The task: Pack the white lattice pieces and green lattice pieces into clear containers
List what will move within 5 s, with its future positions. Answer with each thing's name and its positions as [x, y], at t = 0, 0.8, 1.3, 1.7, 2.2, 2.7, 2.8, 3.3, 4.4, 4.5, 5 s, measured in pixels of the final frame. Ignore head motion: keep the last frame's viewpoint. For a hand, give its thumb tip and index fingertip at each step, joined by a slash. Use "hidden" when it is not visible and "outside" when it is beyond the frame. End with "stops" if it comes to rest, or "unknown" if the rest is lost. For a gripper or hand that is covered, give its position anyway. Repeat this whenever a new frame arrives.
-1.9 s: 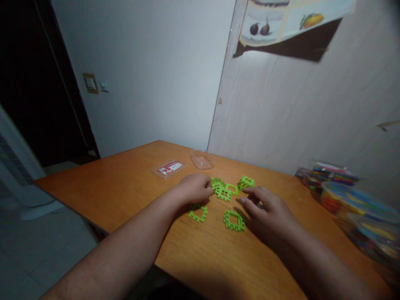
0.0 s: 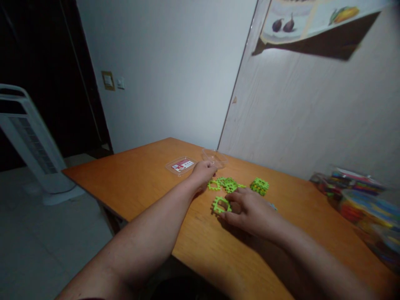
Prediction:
green square frame piece: [221, 206] [249, 217] [251, 218] hidden hidden hidden hidden hidden hidden hidden hidden
green square frame piece: [214, 186] [215, 186] [242, 199] [251, 217] [242, 216] stops
green lattice piece: [231, 187] [231, 187] [231, 187] [231, 187] [231, 187] [231, 187] [231, 187] [235, 189] [268, 194] [269, 199] [267, 206]
left hand: [217, 171]/[215, 173] [209, 193]/[213, 186] [235, 206]/[241, 195] [247, 229]/[252, 208] [237, 231]/[240, 214] [222, 189]/[221, 190] [219, 186]/[219, 188] [217, 182]/[217, 183] [231, 192]/[233, 182] [233, 195]/[234, 183] [231, 189]/[229, 186]
right hand: [224, 213]/[230, 210] [258, 215]/[255, 205] [276, 196]/[273, 191] [268, 202]/[270, 207] [248, 211]/[250, 216] [253, 201]/[252, 201] [250, 199]/[249, 197] [241, 199]/[244, 195] [269, 203]/[274, 195] [272, 209]/[277, 200] [261, 193]/[265, 189]

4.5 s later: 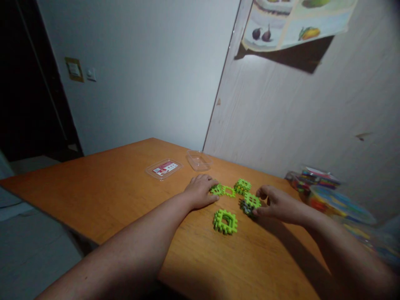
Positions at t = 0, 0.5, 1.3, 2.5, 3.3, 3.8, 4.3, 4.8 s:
pale green square frame piece: hidden hidden hidden [216, 186] [236, 214] [224, 220] stops
lime square frame piece: [229, 192] [229, 192] [229, 192] [229, 192] [229, 192] [229, 192] [225, 190] [230, 208]
green lattice piece: [218, 189] [218, 189] [229, 186] hidden hidden hidden hidden hidden
left hand: [218, 198]/[219, 186] [216, 193]/[214, 189] [223, 180]/[219, 188] [204, 185]/[208, 181] stops
right hand: [254, 209]/[258, 201] [245, 195]/[248, 190] [232, 191]/[233, 177] [221, 192]/[220, 187] [237, 201]/[240, 210] [237, 202]/[238, 205] [224, 198]/[228, 200] [238, 219]/[240, 226]

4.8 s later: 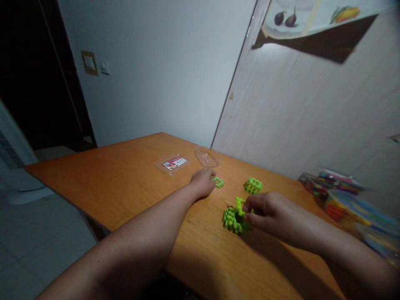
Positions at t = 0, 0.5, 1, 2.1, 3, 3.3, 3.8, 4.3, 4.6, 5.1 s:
clear plastic container: [207, 157] [207, 157] [207, 157] [207, 157] [210, 159] [226, 174] [222, 181] [224, 185] [227, 188] [227, 188]
lime square frame piece: [241, 207] [239, 219] stops
green lattice piece: [218, 182] [218, 182] [218, 180] [262, 205] stops
left hand: [212, 182]/[215, 178] [220, 188]/[218, 180] [218, 183]/[216, 174] [213, 173]/[212, 171] [206, 166]/[206, 163] [230, 175]/[223, 178] [216, 157]/[212, 161] [212, 162]/[212, 165] [217, 170]/[217, 166] [217, 169]/[218, 167]
right hand: [250, 219]/[252, 225] [253, 176]/[254, 184] [222, 189]/[221, 185] [287, 206]/[283, 203] [288, 205]/[286, 206] [290, 204]/[287, 205] [290, 205]/[290, 204] [282, 205]/[280, 205] [283, 205]/[280, 206] [266, 211]/[266, 201]

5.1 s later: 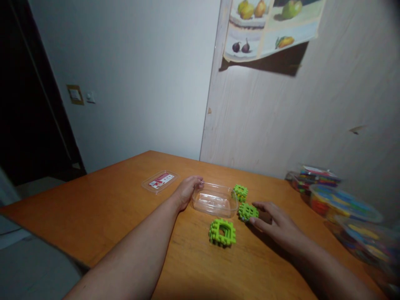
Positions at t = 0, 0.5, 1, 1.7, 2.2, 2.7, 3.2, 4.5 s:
green lattice piece: hidden [246, 213] [246, 213] [246, 213] [246, 212] [232, 192] [202, 199] [202, 200]
green lattice piece: [248, 211] [228, 202] [210, 193] [204, 200] [204, 200] [204, 200] hidden hidden

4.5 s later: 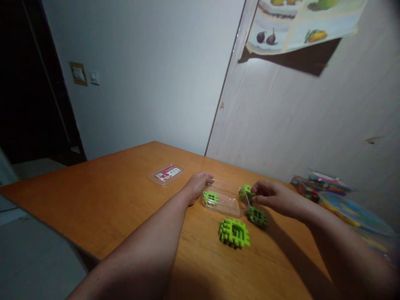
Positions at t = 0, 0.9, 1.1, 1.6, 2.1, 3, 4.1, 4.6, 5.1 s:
white lattice piece: hidden [257, 217] [257, 217] [257, 217] [257, 216] [211, 195] [211, 195] hidden hidden
green lattice piece: [257, 215] [232, 191] [214, 192] [211, 196] [211, 196] hidden hidden hidden hidden
green lattice piece: hidden hidden hidden hidden hidden [258, 217] [234, 191] [212, 195] [212, 195]
right hand: [253, 200]/[254, 198] [233, 201]/[232, 188] [218, 201]/[217, 189] [249, 198]/[245, 194] [263, 226]/[259, 217] [221, 195]/[222, 186] [235, 199]/[233, 188] [237, 190]/[237, 188] [260, 226]/[257, 220]

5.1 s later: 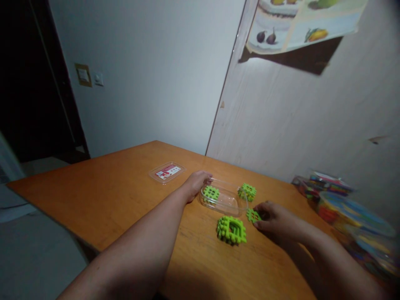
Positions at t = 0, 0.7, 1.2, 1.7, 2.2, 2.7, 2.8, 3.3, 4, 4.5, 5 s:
green lattice piece: [253, 216] [212, 189] [211, 193] [211, 193] hidden hidden hidden hidden hidden hidden hidden
green lattice piece: [248, 190] [248, 190] [248, 190] [247, 189] [215, 189] [212, 190] [212, 190] hidden hidden hidden hidden
green lattice piece: hidden hidden hidden hidden hidden [246, 191] [246, 191] [211, 190] stops
right hand: [258, 225]/[256, 219] [216, 193]/[217, 185] [249, 185]/[247, 178] [250, 191]/[247, 181] [220, 194]/[216, 182] [246, 178]/[245, 176] [244, 181]/[243, 180] [216, 195]/[219, 189] [219, 192]/[217, 186] [218, 192]/[218, 187] [253, 179]/[252, 177]

